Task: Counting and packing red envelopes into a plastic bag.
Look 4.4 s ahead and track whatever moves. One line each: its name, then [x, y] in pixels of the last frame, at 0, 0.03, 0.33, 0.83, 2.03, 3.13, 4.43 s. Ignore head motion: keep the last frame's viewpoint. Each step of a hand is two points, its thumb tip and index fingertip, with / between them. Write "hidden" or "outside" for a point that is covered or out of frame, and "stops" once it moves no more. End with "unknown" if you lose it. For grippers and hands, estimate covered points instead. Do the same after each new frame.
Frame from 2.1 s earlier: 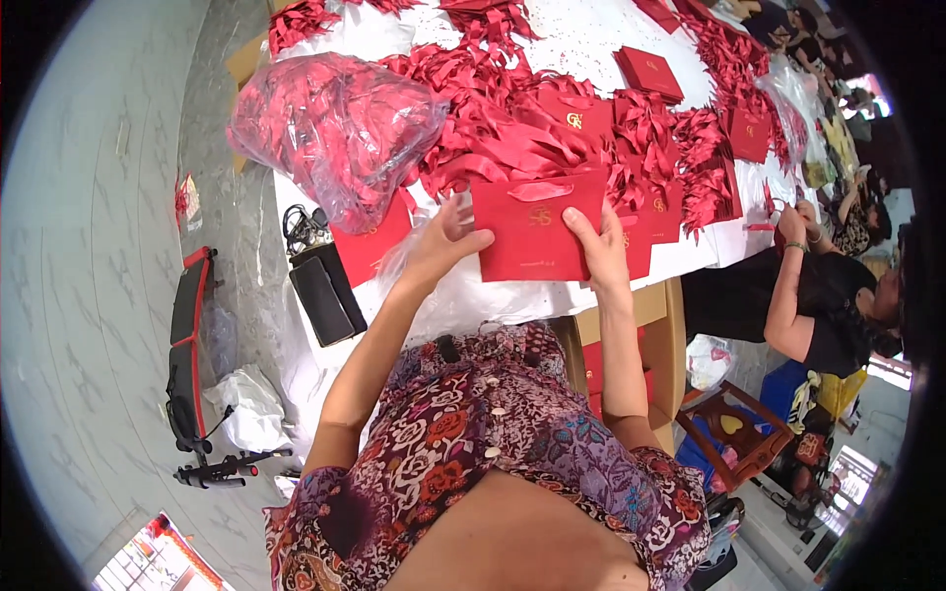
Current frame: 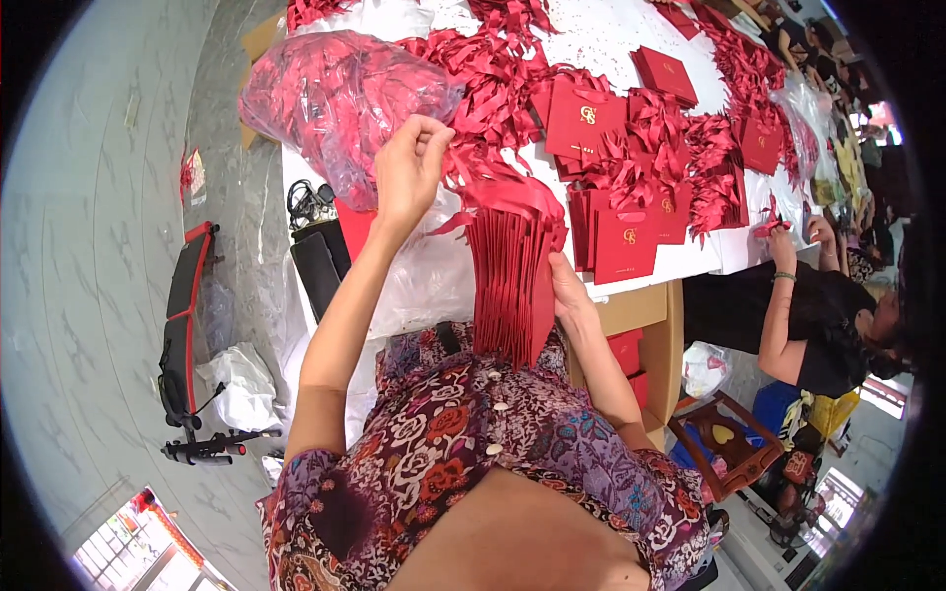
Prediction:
stack of red envelopes with ribbons: [513, 278] [513, 278] [516, 269] [510, 273] [524, 235] [500, 266] [488, 253]
clear plastic bag: [424, 273] [424, 273] [424, 273] [424, 273] [424, 273] [436, 243] [424, 233]
left hand: [453, 144]/[449, 142] [449, 139]/[445, 136] [510, 219]/[517, 203] [510, 179]/[509, 172] [516, 313]/[519, 175] [445, 193]/[434, 180] [439, 242]/[441, 235]
right hand: [555, 245]/[518, 235] [554, 245]/[518, 236] [556, 238]/[518, 231] [548, 239]/[520, 232] [556, 204]/[524, 203] [522, 224]/[497, 216] [506, 224]/[497, 221]

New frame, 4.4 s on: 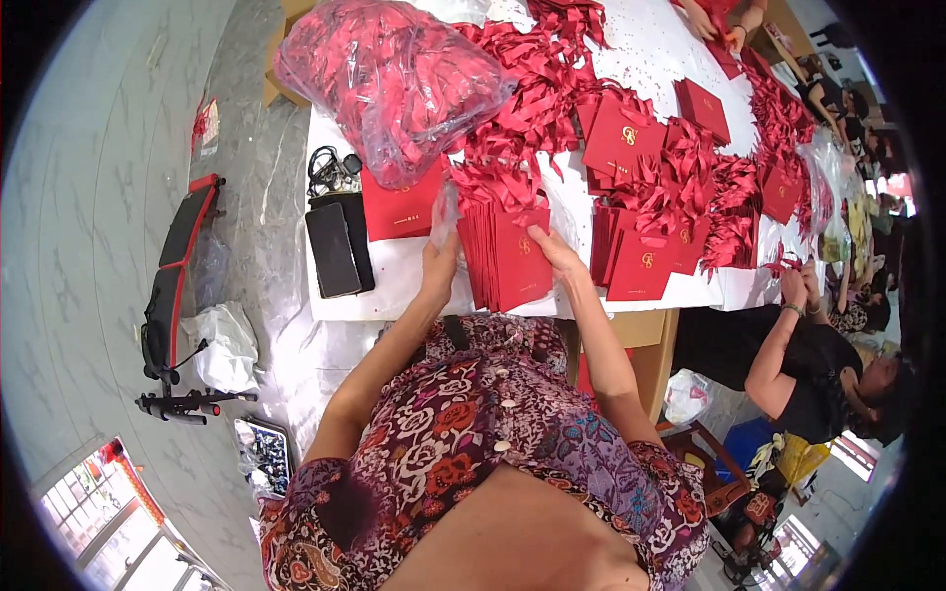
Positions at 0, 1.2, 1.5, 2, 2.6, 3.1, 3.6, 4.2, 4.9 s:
stack of red envelopes with ribbons: [504, 251] [505, 240] [516, 230] [512, 248] [503, 261] [511, 259] [517, 240] [511, 231] [512, 229]
clear plastic bag: [446, 220] [474, 288] [485, 282] [491, 299] [521, 301] [551, 263] [529, 293] [525, 284] [551, 260]
left hand: [458, 232]/[460, 225] [462, 266]/[456, 262] [457, 274]/[457, 273] [472, 237]/[464, 229] [484, 253]/[477, 229] [486, 251]/[474, 228] [493, 224]/[468, 199] [515, 279]/[536, 234] [512, 275]/[533, 234]
right hand: [528, 225]/[518, 221] [514, 213]/[518, 206] [525, 204]/[530, 202] [521, 221]/[525, 210] [536, 233]/[544, 209] [567, 226]/[572, 218] [539, 228]/[537, 228] [545, 266]/[551, 263] [552, 235]/[575, 228]

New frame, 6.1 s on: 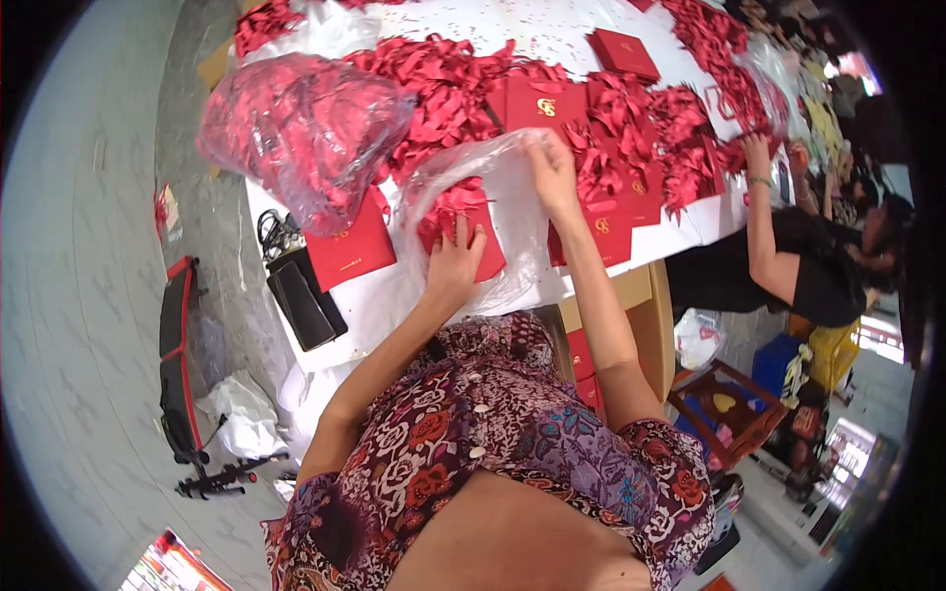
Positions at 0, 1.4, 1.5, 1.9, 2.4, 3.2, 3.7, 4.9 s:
stack of red envelopes with ribbons: [599, 230] [579, 235] [579, 231] [581, 232] [564, 228] [569, 236] stops
clear plastic bag: [495, 222] [559, 223] stops
left hand: [471, 281]/[474, 229] [554, 233]/[537, 171] [552, 233]/[531, 170] [538, 245]/[531, 211] [527, 254]/[535, 228] [542, 237]/[533, 201] [521, 228]/[511, 207] [543, 233]/[547, 199]
right hand: [519, 141]/[514, 136] [586, 235]/[586, 231] [583, 235]/[587, 228] [571, 250]/[598, 235] [546, 264]/[579, 241] [547, 263]/[574, 249] stops

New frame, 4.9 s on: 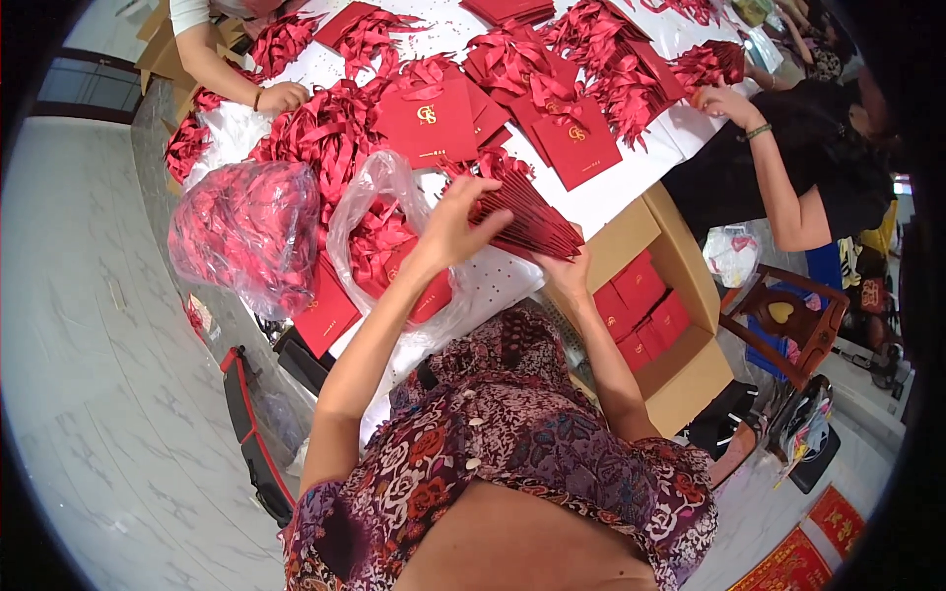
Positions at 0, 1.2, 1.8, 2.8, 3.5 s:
stack of red envelopes with ribbons: [528, 216] [525, 229] [527, 225] [523, 249] [448, 281]
left hand: [501, 222]/[492, 187] [511, 215]/[493, 181] [521, 231]/[492, 182] [499, 270]/[478, 233] [433, 300]/[409, 229]
right hand: [529, 246]/[551, 219] [513, 253]/[541, 226] [520, 249]/[543, 226] [540, 254]/[532, 234] [455, 293]/[433, 237]

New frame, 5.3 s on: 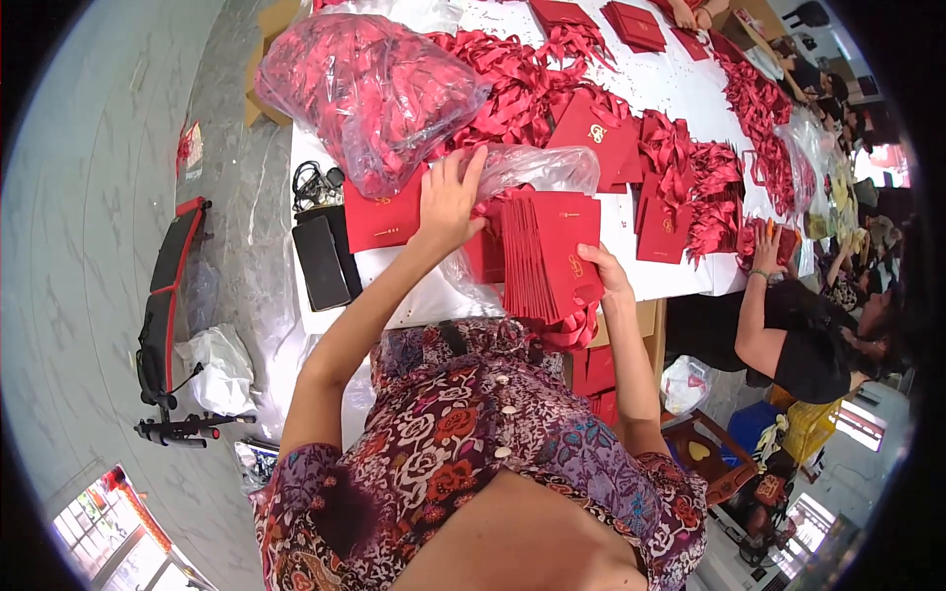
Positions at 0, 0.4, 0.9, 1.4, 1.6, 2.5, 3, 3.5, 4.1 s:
stack of red envelopes with ribbons: [551, 254] [562, 261] [559, 266] [538, 253] [528, 247] [535, 250] [523, 234] [502, 229] [497, 226]
clear plastic bag: [517, 180] [517, 180] [518, 179] [496, 173] [497, 174] [502, 179] [494, 187] [506, 188] [508, 200]
left hand: [481, 219]/[482, 149] [482, 217]/[489, 184] [499, 226]/[519, 197] [494, 177]/[502, 169] [488, 171]/[506, 163] [471, 183]/[463, 182] [452, 238]/[448, 234] [451, 231]/[456, 223] [523, 279]/[507, 215]
right hand: [578, 247]/[563, 226] [592, 255]/[577, 232] [589, 261]/[573, 234] [566, 245]/[548, 223] [553, 241]/[537, 218] [556, 242]/[542, 219] [545, 225]/[532, 213] [509, 226]/[508, 213] [502, 227]/[521, 212]

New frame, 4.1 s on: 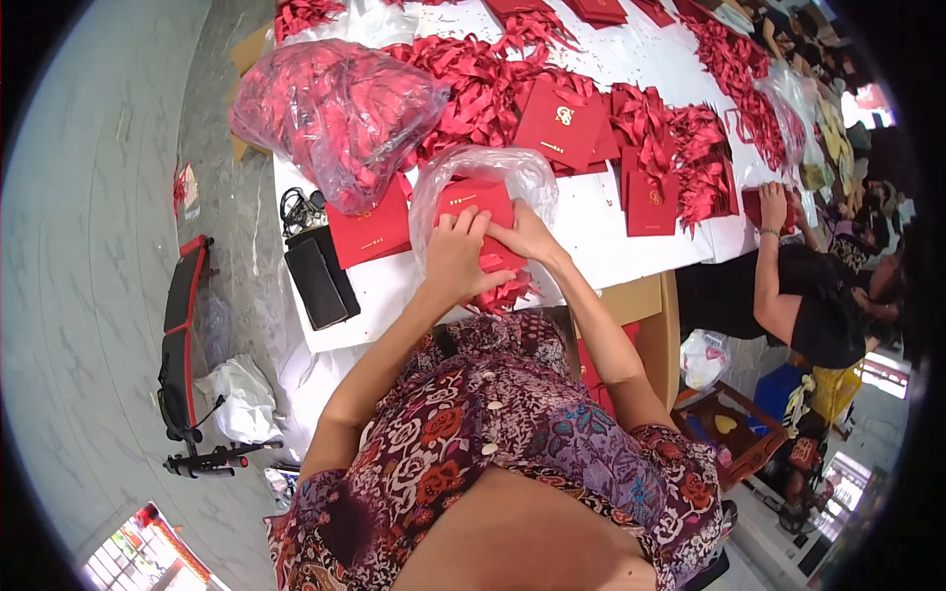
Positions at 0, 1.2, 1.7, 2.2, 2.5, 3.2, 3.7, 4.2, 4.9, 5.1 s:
stack of red envelopes with ribbons: [479, 225] [484, 241] [485, 235] [483, 228] [484, 226] [471, 238] [470, 203] [467, 202] [448, 211] [448, 211]
clear plastic bag: [488, 197] [485, 245] [512, 259] [520, 245] [521, 243] [499, 245] [489, 219] [483, 214] [478, 226] [478, 226]
left hand: [510, 273]/[485, 212] [508, 265]/[492, 211] [505, 267]/[491, 221] [505, 274]/[490, 226] [504, 277]/[490, 224] [464, 264]/[433, 239] [457, 231]/[448, 214] [438, 217]/[390, 196] [513, 89]/[518, 64] [525, 109]/[522, 64]
right hand: [483, 225]/[504, 207] [479, 350]/[470, 341] [559, 260]/[579, 226] [578, 203]/[562, 194] [546, 223]/[539, 210] [495, 248]/[492, 241] [488, 211]/[486, 201] [491, 215]/[499, 184] [555, 165]/[552, 175] [566, 164]/[567, 170]

